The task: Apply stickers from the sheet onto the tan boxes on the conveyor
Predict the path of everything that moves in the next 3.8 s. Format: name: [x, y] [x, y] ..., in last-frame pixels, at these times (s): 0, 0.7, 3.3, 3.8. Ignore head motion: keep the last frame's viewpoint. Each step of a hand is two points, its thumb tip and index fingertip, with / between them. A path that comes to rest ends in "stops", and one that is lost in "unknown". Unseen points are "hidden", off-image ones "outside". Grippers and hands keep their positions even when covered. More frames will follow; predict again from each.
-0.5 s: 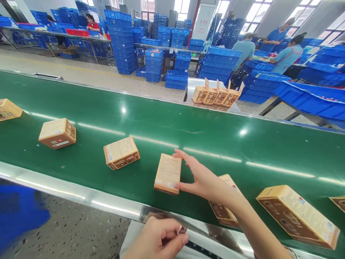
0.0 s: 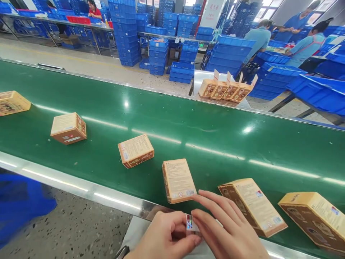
narrow sticker strip: [191, 224] [208, 233] hidden hidden
left hand: [203, 239]/[189, 239] [207, 244]/[199, 246] unknown

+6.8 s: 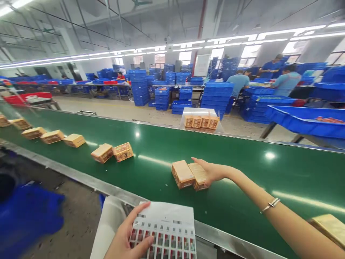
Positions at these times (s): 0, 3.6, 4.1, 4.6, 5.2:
sticker sheet: [164, 234] [192, 219] [198, 219] [213, 222] [225, 243]
tan box: [199, 176] [208, 190] [208, 190] [208, 190] [254, 208]
left hand: [155, 232]/[150, 207] [192, 217]/[192, 224] [197, 219]/[195, 223] [207, 222]/[207, 228] [238, 243]/[232, 244]

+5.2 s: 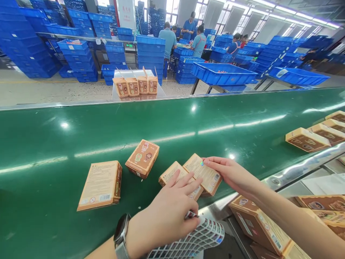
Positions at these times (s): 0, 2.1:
sticker sheet: [191, 239] outside
tan box: [204, 173] [244, 172]
left hand: [200, 222]/[196, 226] outside/[142, 258]
right hand: [202, 160]/[199, 165] [175, 178]/[160, 173]

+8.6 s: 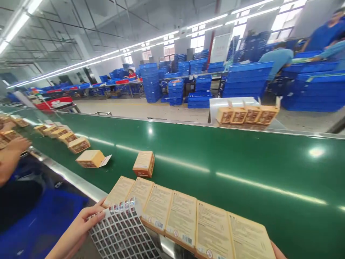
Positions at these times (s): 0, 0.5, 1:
sticker sheet: [123, 234] [119, 243] [92, 252]
tan box: [119, 193] [110, 194] hidden
tan box: [139, 195] [131, 197] [114, 198]
tan box: [157, 207] [154, 208] [140, 202]
tan box: [182, 219] [176, 218] [159, 216]
tan box: [213, 232] [202, 224] [186, 214]
tan box: [251, 241] [225, 222] [204, 210]
left hand: [108, 209]/[108, 214] [99, 212]/[100, 222] [70, 223]/[75, 237]

